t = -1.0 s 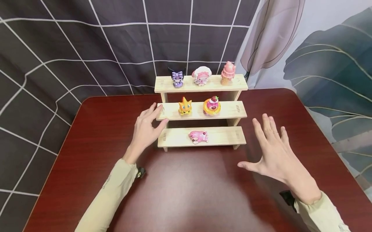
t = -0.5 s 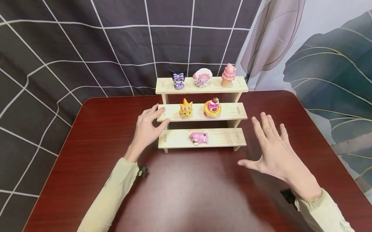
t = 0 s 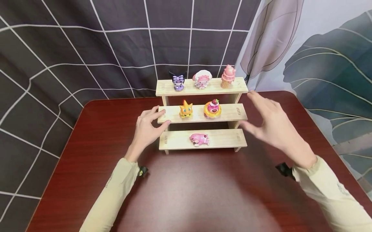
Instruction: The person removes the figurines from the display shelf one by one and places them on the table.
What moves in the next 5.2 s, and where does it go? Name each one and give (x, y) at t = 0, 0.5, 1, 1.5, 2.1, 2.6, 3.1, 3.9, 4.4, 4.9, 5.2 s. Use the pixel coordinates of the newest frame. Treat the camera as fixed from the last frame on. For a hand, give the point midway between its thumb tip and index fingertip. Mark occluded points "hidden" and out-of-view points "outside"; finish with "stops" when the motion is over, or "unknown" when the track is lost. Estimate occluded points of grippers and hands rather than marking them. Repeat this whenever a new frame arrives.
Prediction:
pink ice cream cone figurine: (228, 76) (228, 76) (228, 76) (228, 76) (228, 76) (228, 75) (228, 76) (225, 78) (220, 85) (213, 97) (208, 108)
right hand: (244, 107) (245, 79) (239, 72) (234, 72) (232, 72) (230, 73) (230, 73) (227, 76) (222, 83) (214, 96) (209, 108)

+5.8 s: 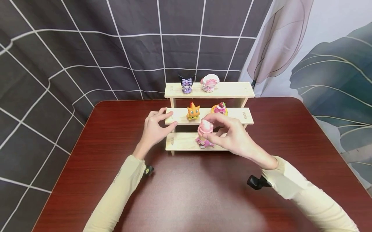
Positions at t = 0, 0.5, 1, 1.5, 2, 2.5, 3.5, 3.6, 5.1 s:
pink ice cream cone figurine: (205, 130) (196, 141) (188, 151) (180, 160) (172, 167) (164, 175) (159, 179) stops
right hand: (206, 131) (198, 142) (188, 153) (180, 162) (172, 168) (163, 177) (158, 182) (158, 182) (188, 157)

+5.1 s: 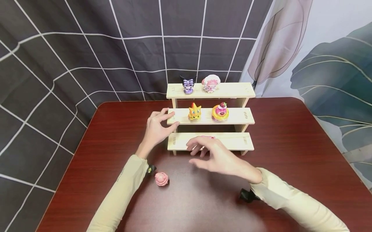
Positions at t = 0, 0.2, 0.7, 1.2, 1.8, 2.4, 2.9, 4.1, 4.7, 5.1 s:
right hand: (190, 156) (198, 147) (213, 125) (221, 104) (227, 85) (223, 81) (218, 81) stops

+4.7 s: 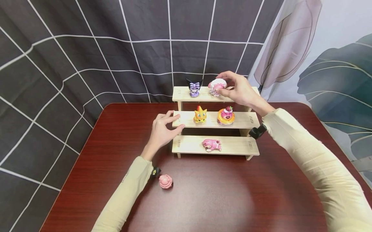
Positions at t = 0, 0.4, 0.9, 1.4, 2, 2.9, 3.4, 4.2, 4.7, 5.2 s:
white and pink sheep figurine: (217, 87) (218, 87) (219, 88) (219, 89) (220, 92) (219, 102) (218, 110) (216, 124) (211, 130) (204, 138)
right hand: (221, 84) (222, 84) (223, 85) (223, 86) (223, 89) (222, 101) (221, 109) (218, 122) (214, 130) (207, 137)

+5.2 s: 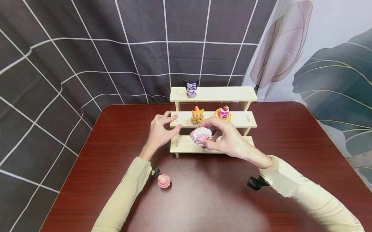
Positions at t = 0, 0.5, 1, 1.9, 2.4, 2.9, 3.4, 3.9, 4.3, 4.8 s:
white and pink sheep figurine: (201, 137) (199, 142) (197, 151) (193, 162) (191, 167) (188, 173) (186, 177) (185, 179) stops
right hand: (204, 136) (201, 142) (199, 151) (196, 162) (194, 167) (190, 173) (188, 179) (186, 181) stops

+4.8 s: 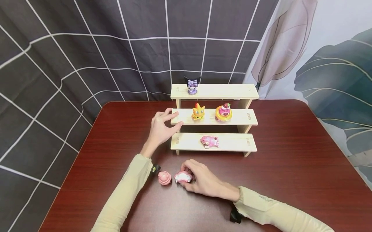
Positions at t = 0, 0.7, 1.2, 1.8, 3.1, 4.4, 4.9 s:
right hand: (185, 180) (184, 180) (185, 180) (187, 174) (210, 131) (216, 98) (213, 90)

